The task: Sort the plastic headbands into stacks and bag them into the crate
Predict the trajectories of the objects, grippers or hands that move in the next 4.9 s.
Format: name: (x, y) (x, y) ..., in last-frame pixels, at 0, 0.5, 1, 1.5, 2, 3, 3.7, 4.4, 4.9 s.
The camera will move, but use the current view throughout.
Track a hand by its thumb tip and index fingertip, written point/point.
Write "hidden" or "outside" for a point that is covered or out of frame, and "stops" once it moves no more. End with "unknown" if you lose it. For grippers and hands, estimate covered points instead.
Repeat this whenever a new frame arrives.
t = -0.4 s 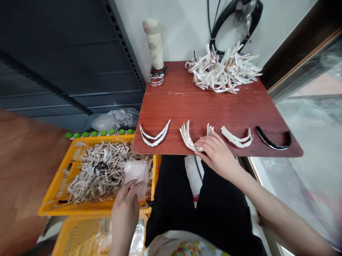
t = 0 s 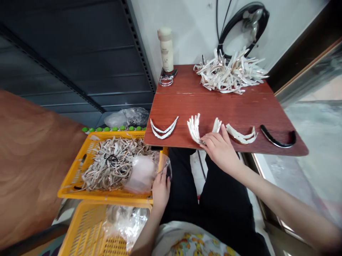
stack of white headbands: (203, 135) (182, 181) (177, 172) (182, 173) (171, 176) (146, 195) (114, 233) (115, 222) (115, 222)
small clear plastic bag: (160, 167) (165, 167) (169, 166) (171, 169) (169, 177) (149, 191) (114, 229) (115, 220) (115, 220)
left hand: (168, 179)/(168, 168) (168, 180)/(168, 168) (174, 189)/(179, 173) (172, 188)/(177, 172) (162, 192)/(165, 171) (138, 212)/(145, 203) (98, 244)/(99, 243) (114, 233)/(112, 230) (124, 225)/(124, 223)
right hand: (202, 145)/(200, 141) (187, 193)/(188, 193) (181, 184)/(178, 182) (178, 175)/(183, 181) (178, 188)/(171, 179) (159, 212)/(151, 203) (165, 200)/(165, 199) (163, 198)/(164, 198) (161, 197)/(162, 202)

